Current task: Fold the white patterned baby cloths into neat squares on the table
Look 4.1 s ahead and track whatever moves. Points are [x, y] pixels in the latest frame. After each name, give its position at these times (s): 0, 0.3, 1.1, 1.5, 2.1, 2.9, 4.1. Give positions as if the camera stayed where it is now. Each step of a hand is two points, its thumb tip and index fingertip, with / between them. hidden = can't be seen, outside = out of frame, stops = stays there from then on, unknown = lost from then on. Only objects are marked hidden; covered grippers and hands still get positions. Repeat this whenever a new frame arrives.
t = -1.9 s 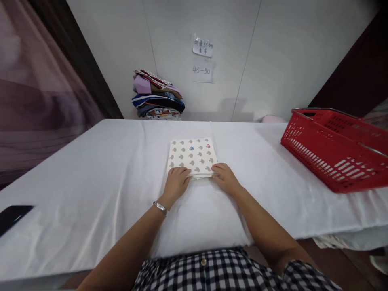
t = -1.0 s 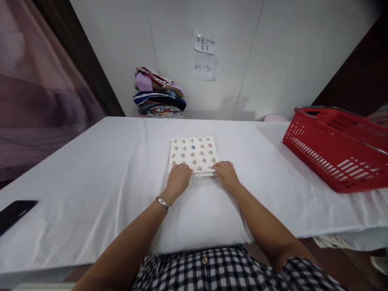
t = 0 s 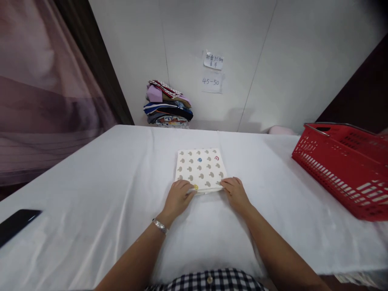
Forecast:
left hand: [194, 191]/[195, 189] [183, 193]/[183, 186] [177, 194]/[181, 190] [196, 191]/[199, 182] [196, 184]/[197, 180] [195, 160]/[191, 154] [175, 165]/[169, 160]
right hand: [226, 187]/[218, 185] [221, 190]/[217, 184] [213, 191]/[206, 188] [209, 188]/[205, 187] [207, 168]/[209, 160] [203, 156]/[207, 149] [211, 191]/[210, 179]

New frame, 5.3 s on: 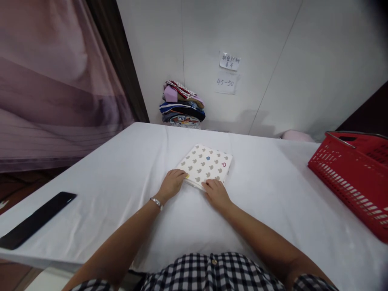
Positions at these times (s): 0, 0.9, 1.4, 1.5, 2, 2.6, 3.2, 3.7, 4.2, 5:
white patterned baby cloth: [204, 166] [203, 166] [202, 170] [203, 172] [204, 175] [214, 171] stops
left hand: [182, 180]/[190, 176] [183, 176]/[184, 173] [184, 172]/[181, 170] [182, 172]/[181, 168] [188, 180]/[183, 169] [196, 174]/[190, 167] [195, 176]/[192, 182] [194, 170]/[192, 176] [195, 161]/[193, 165] [202, 154]/[198, 149]
right hand: [205, 192]/[201, 185] [209, 179]/[204, 178] [226, 167]/[227, 163] [227, 173]/[229, 170] [225, 172]/[227, 165] [230, 178]/[228, 172] [204, 193]/[200, 187] [207, 194]/[202, 187] [207, 196]/[202, 186] [209, 174]/[205, 168]

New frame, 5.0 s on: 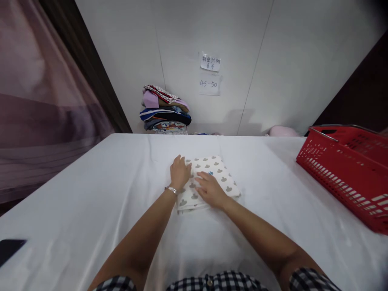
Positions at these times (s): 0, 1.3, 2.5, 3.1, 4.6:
white patterned baby cloth: [206, 181] [203, 181] [197, 177] [199, 177] [207, 176]
right hand: [197, 188]/[193, 181] [213, 162]/[211, 141] [226, 188]/[218, 183] [225, 188]/[218, 183] [224, 191]/[226, 183]

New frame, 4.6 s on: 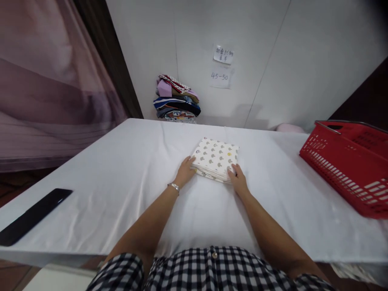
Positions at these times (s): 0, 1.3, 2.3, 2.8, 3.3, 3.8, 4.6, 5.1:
left hand: [193, 169]/[196, 159] [209, 172]/[209, 175] [199, 176]/[202, 174] [204, 176]/[204, 175] [204, 177]/[204, 175] [209, 178]/[208, 173] [215, 173]/[215, 174] [216, 174]/[216, 173]
right hand: [229, 171]/[231, 166] [228, 174]/[225, 171] [248, 172]/[244, 170] [246, 176]/[245, 170] [244, 176]/[241, 169] [245, 176]/[242, 167] [235, 175]/[232, 170] [236, 173]/[232, 170]

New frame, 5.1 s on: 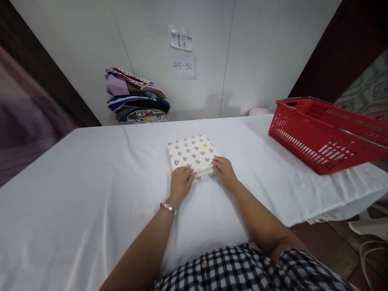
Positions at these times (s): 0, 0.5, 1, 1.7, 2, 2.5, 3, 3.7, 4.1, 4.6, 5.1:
right hand: [214, 166]/[210, 164] [214, 170]/[209, 166] [215, 168]/[210, 165] [223, 168]/[219, 161] [223, 167]/[219, 161] [223, 163]/[220, 161] [223, 165]/[218, 160] [218, 167]/[215, 162] [217, 168]/[213, 165] stops

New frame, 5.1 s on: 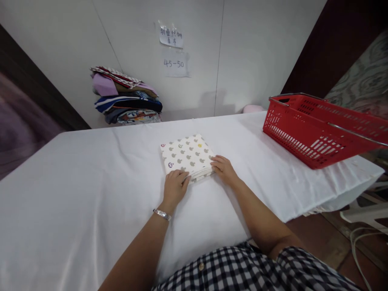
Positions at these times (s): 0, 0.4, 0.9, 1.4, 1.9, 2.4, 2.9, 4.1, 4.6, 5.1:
left hand: [188, 177]/[190, 175] [187, 176]/[189, 177] [190, 180]/[190, 176] [189, 178]/[189, 175] [188, 179]/[188, 174] [186, 177]/[187, 175] [187, 178]/[187, 175] [175, 185]/[179, 179] [174, 186]/[177, 182] [175, 182]/[173, 184]
right hand: [212, 167]/[209, 166] [213, 165]/[209, 165] [213, 171]/[209, 166] [213, 169]/[210, 164] [215, 167]/[213, 160] [215, 168]/[213, 160] [217, 166]/[215, 160] [219, 164]/[217, 160] stops

